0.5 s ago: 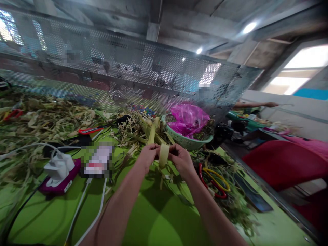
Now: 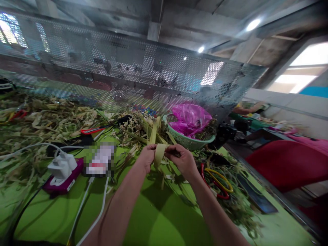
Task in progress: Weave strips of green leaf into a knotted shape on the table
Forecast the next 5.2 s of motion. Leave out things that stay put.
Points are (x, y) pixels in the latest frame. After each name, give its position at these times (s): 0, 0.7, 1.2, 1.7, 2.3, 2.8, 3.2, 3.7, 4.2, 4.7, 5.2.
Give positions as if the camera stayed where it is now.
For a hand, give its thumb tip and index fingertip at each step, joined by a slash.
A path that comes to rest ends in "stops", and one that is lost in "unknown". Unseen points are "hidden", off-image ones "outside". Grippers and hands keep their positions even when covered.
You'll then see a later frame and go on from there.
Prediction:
pale green leaf strip: (159, 153) (169, 155) (167, 155) (168, 156) (166, 149) (172, 142) (172, 142) (176, 143) (174, 142) (175, 147) (170, 141)
right hand: (166, 154)/(166, 151) (168, 152)/(168, 151) (170, 151)/(175, 147) (169, 151)/(173, 148) (170, 151)/(166, 148) (168, 153)/(167, 150) (169, 151)/(169, 151) (168, 151)/(167, 149) (168, 152)/(167, 151) (168, 150)/(167, 146) (169, 151)/(168, 148)

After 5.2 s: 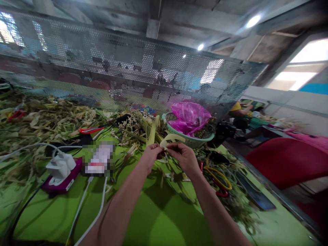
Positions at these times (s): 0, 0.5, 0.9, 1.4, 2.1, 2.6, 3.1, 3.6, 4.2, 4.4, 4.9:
pale green leaf strip: (169, 139) (175, 145) (170, 148) (174, 143) (173, 143) (166, 142) (172, 143) (164, 144) (171, 146) (168, 150) (164, 149)

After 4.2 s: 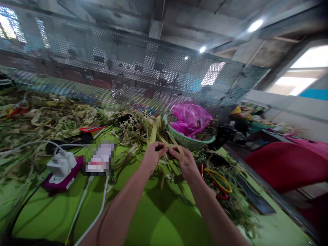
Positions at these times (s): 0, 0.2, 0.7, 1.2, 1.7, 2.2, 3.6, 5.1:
pale green leaf strip: (173, 147) (170, 152) (166, 150) (171, 150) (171, 149) (167, 145) (162, 139) (157, 144)
scissors with red and yellow handles: (216, 182) (216, 182) (216, 182) (216, 182) (216, 182) (216, 182) (191, 172) (204, 166)
left hand: (171, 148)/(166, 147) (170, 147)/(165, 149) (168, 148)/(163, 150) (170, 146)/(165, 147) (170, 147)/(166, 148) (169, 147)/(163, 147) (161, 141)/(156, 144) (161, 144)/(158, 147)
right hand: (170, 148)/(168, 150) (167, 150)/(168, 150) (166, 151)/(167, 150) (168, 151)/(168, 150) (168, 149)/(169, 149) (196, 149)/(197, 146) (186, 170)/(182, 159) (202, 167)/(199, 157)

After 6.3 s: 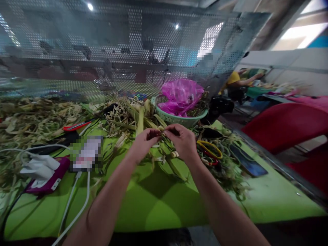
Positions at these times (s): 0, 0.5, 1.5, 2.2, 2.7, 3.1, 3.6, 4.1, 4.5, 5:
pale green leaf strip: (161, 133) (155, 157) (160, 131) (161, 132) (161, 133) (162, 132) (157, 131) (157, 131) (160, 134) (161, 135)
left hand: (160, 138)/(161, 134) (151, 162)/(157, 158) (163, 141)/(159, 135) (163, 137)/(160, 134) (161, 139)/(160, 136) (165, 138)/(160, 136) (160, 134)/(156, 133) (159, 135)/(156, 133) (164, 136)/(162, 137) (164, 140)/(162, 137)
right hand: (166, 132)/(165, 132) (175, 126)/(175, 128) (163, 135)/(163, 137) (165, 137)/(165, 140) (163, 134)/(163, 135) (164, 133)/(164, 135) (161, 136)/(161, 137) (159, 135)/(159, 133) (164, 132)/(163, 134) (161, 133)/(163, 136)

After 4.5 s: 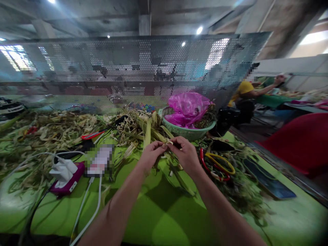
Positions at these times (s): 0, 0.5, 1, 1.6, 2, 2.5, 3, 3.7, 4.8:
pale green leaf strip: (166, 144) (166, 145) (161, 142) (158, 139) (161, 140) (163, 141) (146, 131) (160, 144) (157, 142)
left hand: (169, 146)/(167, 148) (169, 150)/(167, 148) (161, 142)/(158, 142) (159, 140)/(156, 142) (163, 143)/(161, 144) (163, 145)/(162, 145) (147, 136)/(145, 137) (160, 149)/(158, 150) (157, 146)/(156, 146)
right hand: (169, 143)/(169, 145) (166, 144)/(168, 146) (160, 149)/(160, 147) (161, 149)/(161, 144) (165, 145)/(165, 147) (174, 140)/(175, 141) (177, 192)/(176, 191) (183, 157)/(184, 149) (209, 154)/(201, 144)

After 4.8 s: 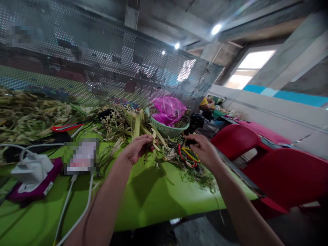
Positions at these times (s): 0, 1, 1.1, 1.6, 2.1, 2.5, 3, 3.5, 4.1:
pale green leaf strip: (153, 136) (159, 141) (159, 141) (158, 137) (160, 138) (157, 139) (162, 144) (162, 140) (162, 146)
left hand: (154, 140)/(152, 140) (163, 143)/(157, 145) (163, 143)/(158, 146) (160, 140)/(156, 142) (162, 141)/(157, 144) (161, 140)/(155, 141) (161, 151)/(161, 152) (162, 143)/(158, 143) (160, 152)/(161, 155)
right hand: (191, 146)/(185, 139) (161, 141)/(162, 141) (162, 139)/(163, 142) (158, 143)/(159, 144) (159, 142)/(160, 139) (161, 141)/(160, 140) (164, 144)/(163, 146) (164, 147)/(163, 149) (166, 147)/(164, 151)

